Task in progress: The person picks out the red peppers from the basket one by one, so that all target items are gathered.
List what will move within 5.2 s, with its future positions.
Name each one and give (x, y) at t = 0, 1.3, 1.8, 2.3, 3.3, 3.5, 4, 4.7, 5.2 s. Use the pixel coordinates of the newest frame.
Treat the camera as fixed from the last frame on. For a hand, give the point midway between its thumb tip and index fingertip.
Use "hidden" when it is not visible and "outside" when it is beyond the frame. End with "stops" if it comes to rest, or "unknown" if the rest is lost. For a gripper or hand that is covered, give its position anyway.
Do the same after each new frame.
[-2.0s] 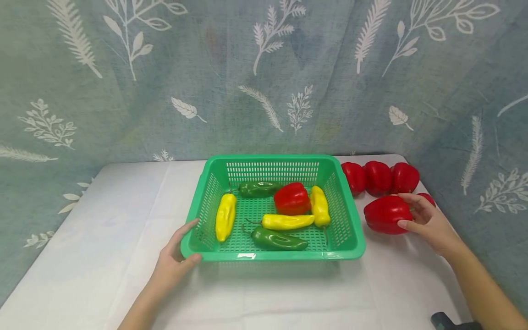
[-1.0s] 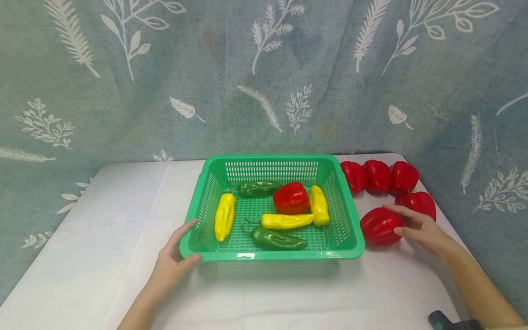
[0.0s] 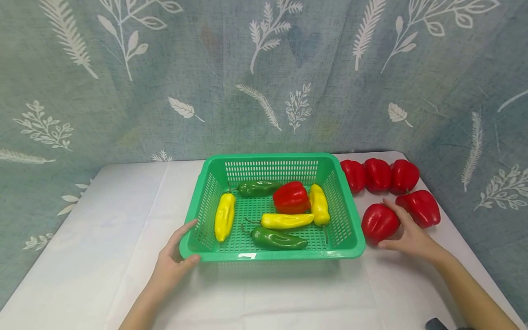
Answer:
red bell pepper: (380, 223) (385, 211) (389, 208) stops
right hand: (369, 221) (380, 213) (385, 209) (385, 204) (365, 183) (360, 178) (334, 167) (291, 153) (274, 161)

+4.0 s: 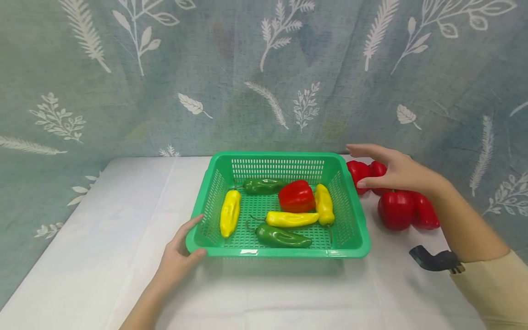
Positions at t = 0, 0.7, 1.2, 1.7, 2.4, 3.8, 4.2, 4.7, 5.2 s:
red bell pepper: (296, 197) (296, 197) (296, 197) (296, 197) (292, 195) (299, 195) (299, 193) (301, 190) (297, 182)
right hand: (342, 167) (299, 151) (281, 159) (282, 174) (285, 187) (283, 199) (284, 191) (290, 187) (287, 178)

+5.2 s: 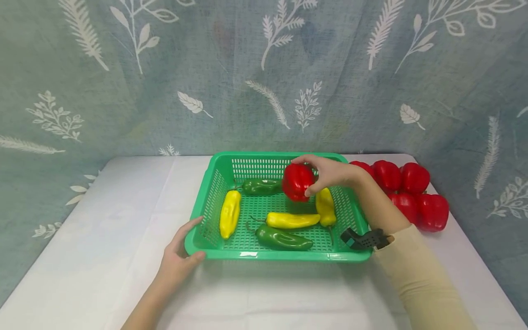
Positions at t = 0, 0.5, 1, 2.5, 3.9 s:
red bell pepper: (299, 182) (296, 177) (304, 174) (378, 175) hidden
right hand: (289, 179) (287, 173) (296, 172) (370, 176) unknown

